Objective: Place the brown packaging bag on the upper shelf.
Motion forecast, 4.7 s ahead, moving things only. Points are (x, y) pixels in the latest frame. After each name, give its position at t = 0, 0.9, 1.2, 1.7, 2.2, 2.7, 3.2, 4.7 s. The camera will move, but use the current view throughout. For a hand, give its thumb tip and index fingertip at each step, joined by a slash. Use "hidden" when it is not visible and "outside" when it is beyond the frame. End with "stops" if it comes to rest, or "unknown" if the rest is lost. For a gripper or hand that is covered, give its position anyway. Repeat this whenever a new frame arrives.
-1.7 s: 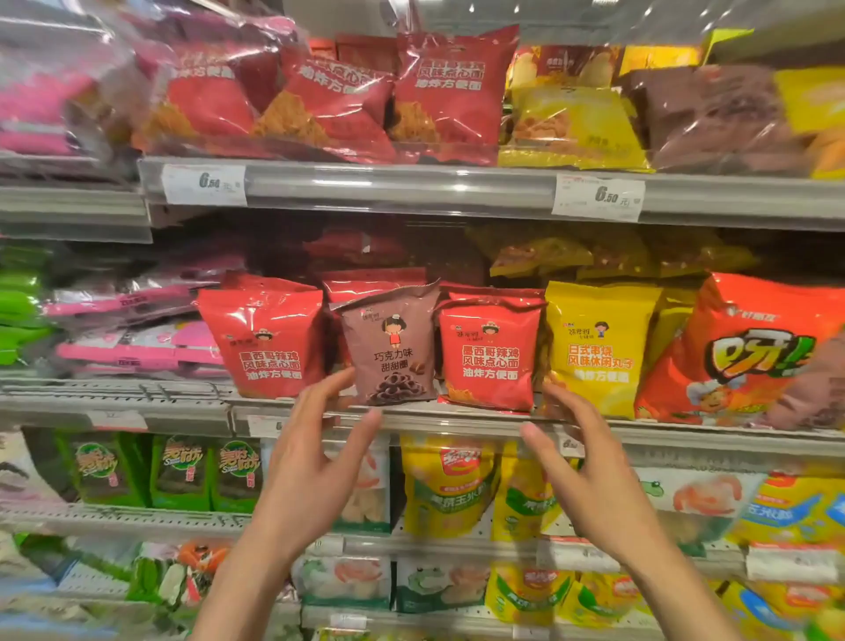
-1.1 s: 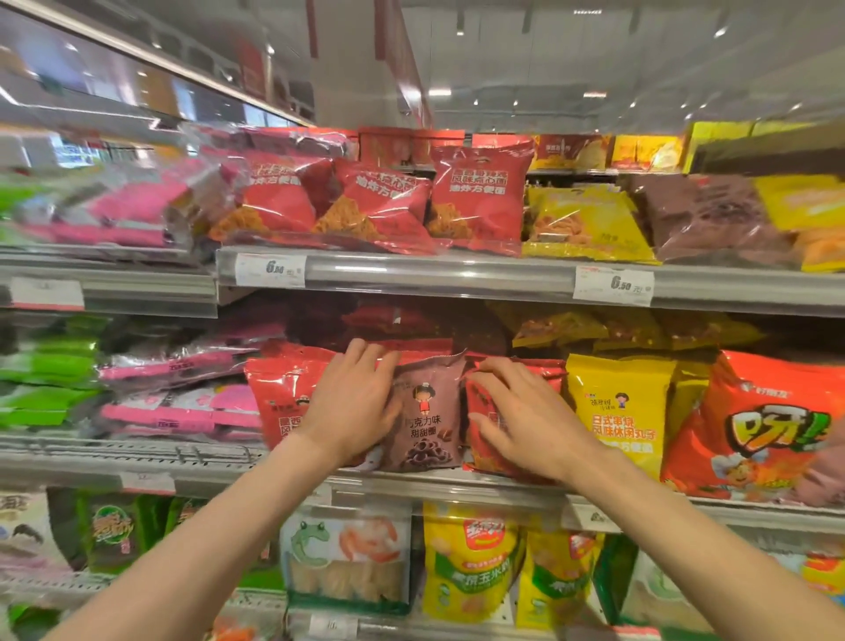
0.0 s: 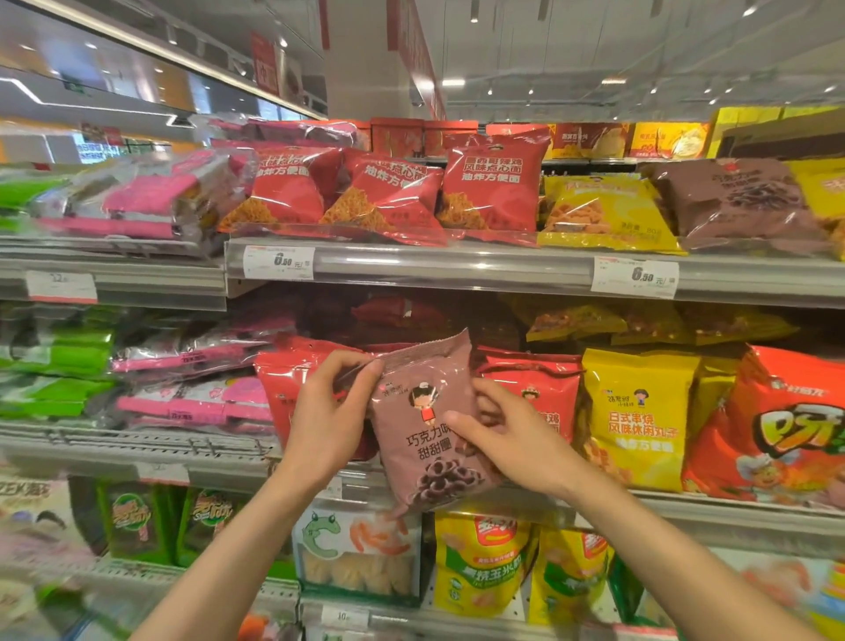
brown chocolate snack bag: (430, 423) (568, 497) (705, 503) outside outside outside (811, 198) outside
yellow snack bag: (823, 198) (823, 198) (823, 198) (823, 198) (823, 198) (823, 198) (816, 211) outside
left hand: (377, 363)/(381, 367) (559, 501)/(534, 452) (699, 516)/(671, 471) outside outside outside (842, 143)/(762, 140) outside
right hand: (444, 417)/(451, 382) (602, 494)/(603, 482) (749, 500)/(738, 481) outside outside outside outside outside

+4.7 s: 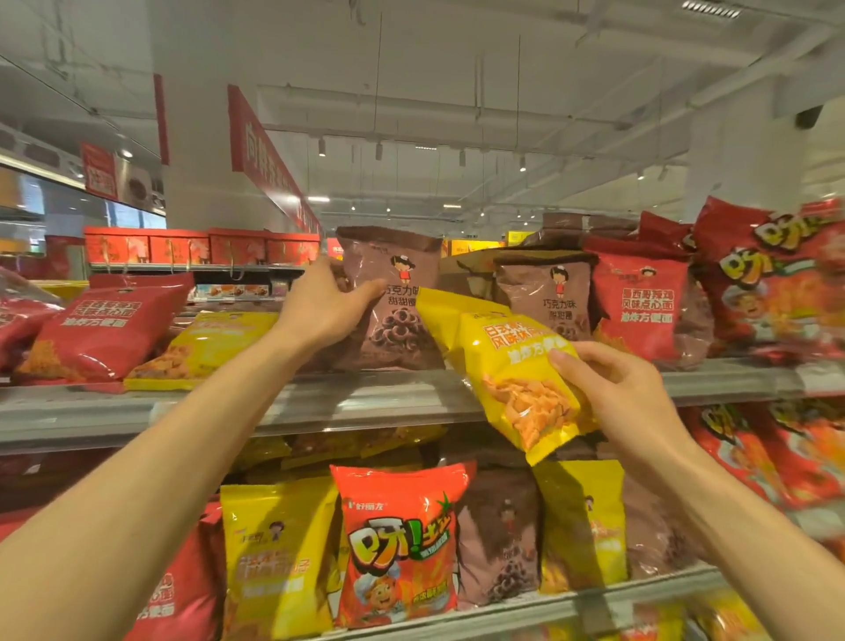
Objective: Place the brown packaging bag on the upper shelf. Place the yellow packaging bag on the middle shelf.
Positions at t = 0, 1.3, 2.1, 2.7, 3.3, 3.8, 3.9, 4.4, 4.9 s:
brown chocolate snack bag: (389, 299) (437, 342) stops
yellow snack bag: (515, 370) (517, 414) (516, 507) outside outside (9, 580) (11, 584) (37, 595) (45, 579)
left hand: (390, 273)/(363, 278) (389, 338)/(365, 315) (352, 555)/(341, 511) outside outside outside outside outside outside
right hand: (554, 351)/(543, 358) (560, 407)/(561, 407) (560, 527)/(565, 517) outside outside outside/(15, 577) outside/(24, 576) (11, 619)/(60, 573) (19, 609)/(64, 562)

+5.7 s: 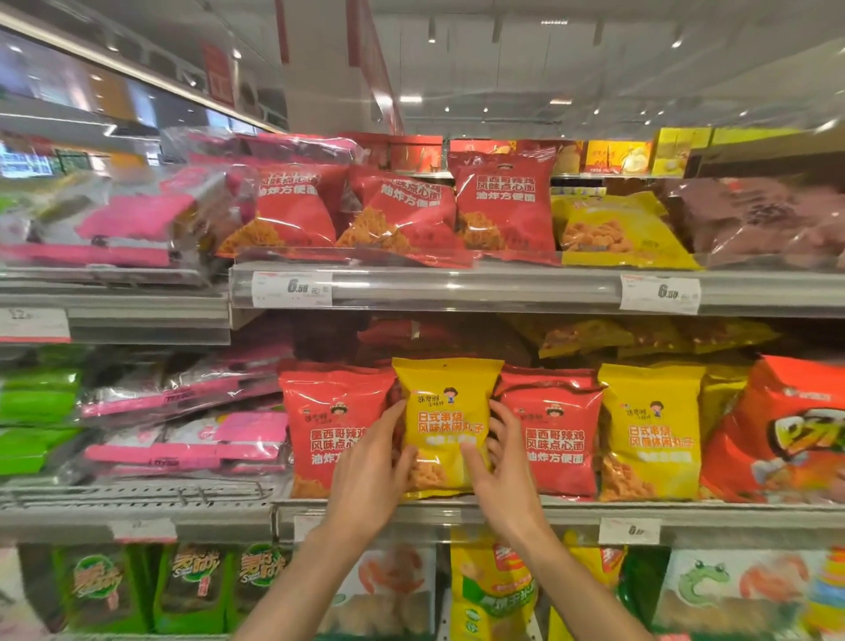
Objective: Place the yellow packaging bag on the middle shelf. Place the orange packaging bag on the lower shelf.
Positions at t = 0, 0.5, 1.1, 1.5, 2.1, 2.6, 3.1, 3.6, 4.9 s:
orange potato snack bag: (786, 434) (786, 434) (786, 434) (786, 434) (790, 422) (767, 416) (779, 421) (787, 404) outside
left hand: (417, 444)/(405, 392) (419, 461)/(404, 411) (544, 509)/(541, 487) (729, 505)/(727, 490) (820, 449)/(744, 397) (787, 440)/(719, 398) (807, 445)/(727, 394) (814, 427)/(738, 389) outside/(797, 515)
right hand: (464, 440)/(488, 402) (485, 469)/(488, 435) (702, 526)/(691, 515) outside outside outside outside outside outside

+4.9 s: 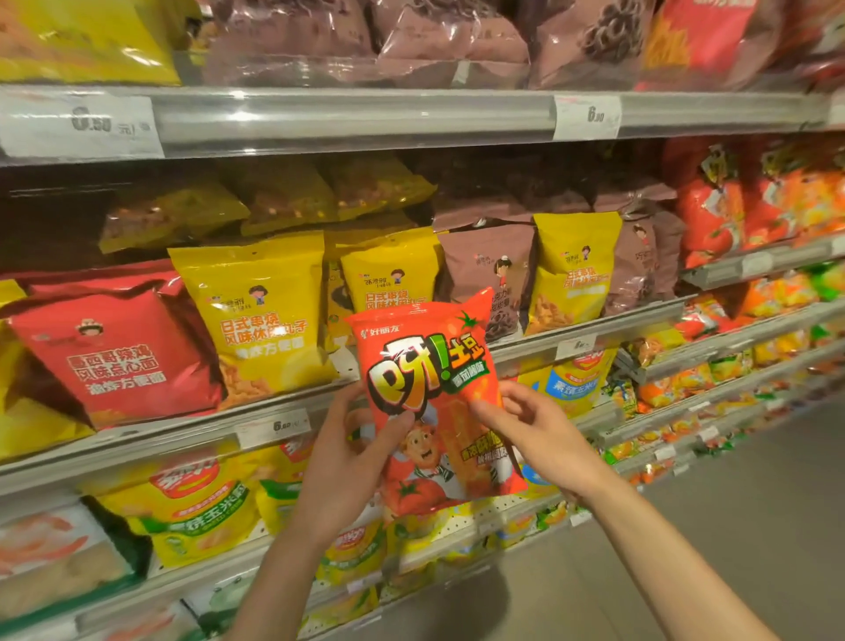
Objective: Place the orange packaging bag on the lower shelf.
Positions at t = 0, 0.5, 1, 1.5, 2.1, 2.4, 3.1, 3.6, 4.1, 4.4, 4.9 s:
orange potato snack bag: (433, 403) (538, 374) (729, 353) (741, 314) (754, 299) (755, 313) (743, 329) (755, 344) (734, 333) (740, 339) (704, 330)
yellow snack bag: (656, 346) (656, 346) (656, 346) hidden hidden hidden (641, 333) (693, 317) (731, 322) (736, 323) (720, 324)
left hand: (408, 414)/(382, 379) (532, 380)/(496, 354) (712, 368)/(691, 345) (735, 324)/(713, 300) (765, 310)/(738, 299) (755, 331)/(735, 320) (746, 346)/(722, 339) (749, 352)/(739, 359) (731, 334)/(716, 338) (727, 333)/(726, 346) (686, 321)/(670, 334)
right hand: (477, 405)/(466, 398) (583, 381)/(572, 377) (777, 355)/(759, 351) (782, 314)/(766, 313) (772, 311)/(779, 305) (736, 323)/(721, 322) (678, 331)/(665, 327) (728, 303)/(727, 301) (778, 313)/(778, 311) (781, 316)/(782, 319) (768, 320)/(761, 327)

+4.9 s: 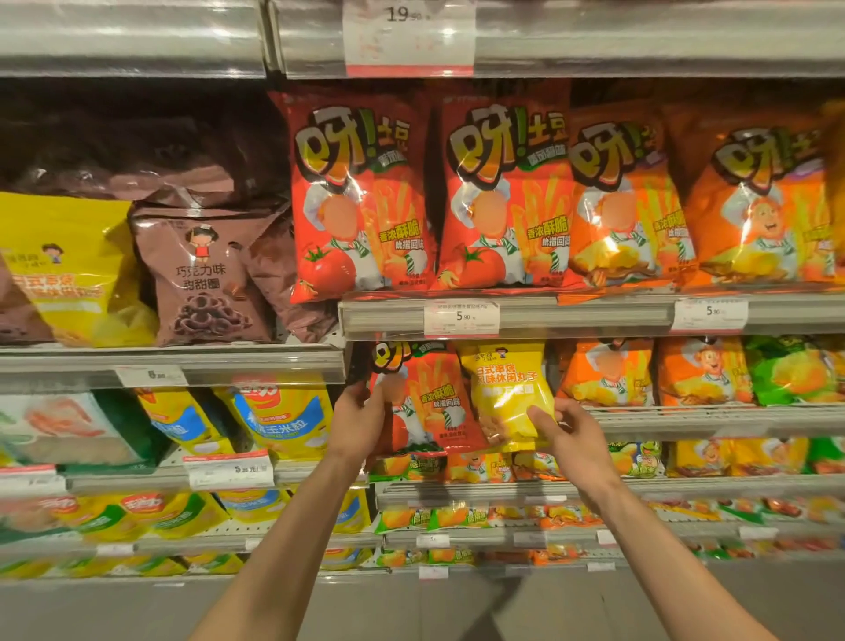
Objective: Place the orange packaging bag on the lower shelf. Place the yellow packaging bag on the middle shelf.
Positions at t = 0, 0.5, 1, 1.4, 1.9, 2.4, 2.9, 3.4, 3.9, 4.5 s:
orange potato snack bag: (422, 397) (426, 397) (408, 379) (405, 382) (405, 382) (405, 382) (405, 382) hidden hidden hidden
yellow snack bag: (511, 394) (511, 393) (519, 397) (517, 397) (467, 440) (288, 456) outside outside outside outside
left hand: (386, 378)/(383, 391) (422, 441)/(400, 405) (391, 394)/(362, 371) (388, 417)/(362, 392) (450, 465)/(434, 436) (256, 502)/(250, 454) outside outside outside outside
right hand: (529, 408)/(540, 416) (533, 409)/(541, 421) (544, 408)/(545, 412) (540, 415)/(544, 422) (501, 465)/(494, 452) (319, 495)/(344, 475) outside outside outside outside

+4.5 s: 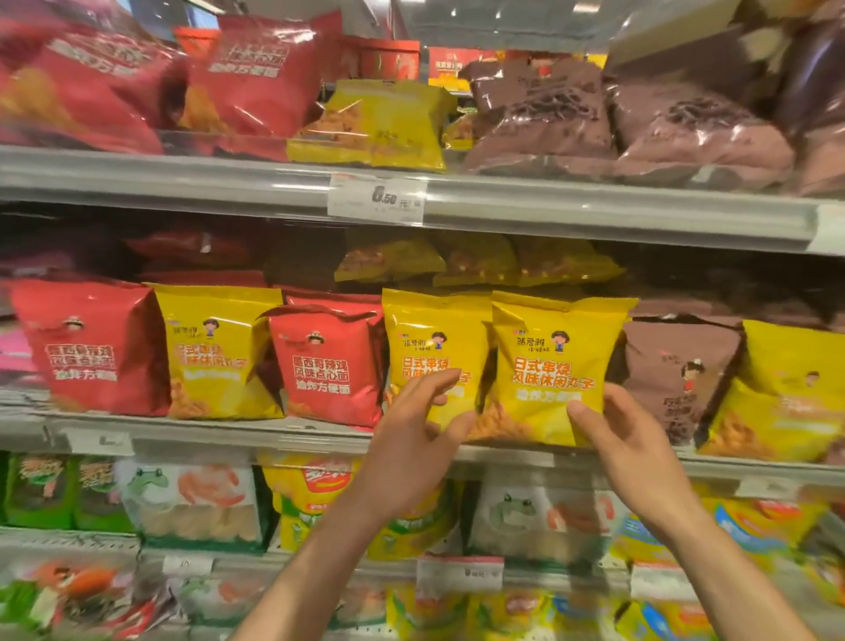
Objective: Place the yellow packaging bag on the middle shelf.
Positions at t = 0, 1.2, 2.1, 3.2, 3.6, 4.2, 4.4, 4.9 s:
yellow snack bag: (215, 352) (215, 352) (215, 352) (215, 352) (222, 353) (214, 346) (194, 339) (203, 381)
yellow snack bag: (551, 370) (549, 385) (547, 398) stops
left hand: (471, 411)/(464, 366) (442, 410)/(447, 375) (394, 464)/(390, 424) (172, 376)/(166, 345) (187, 358)/(161, 303) (174, 335)/(163, 316) (149, 328)/(139, 310) (138, 368)/(144, 350)
right hand: (570, 402)/(564, 387) (563, 400)/(598, 365) (538, 468)/(550, 444) (310, 396)/(307, 393) (259, 366)/(276, 340) (269, 365)/(284, 339) (261, 361)/(283, 338) (198, 376)/(208, 373)

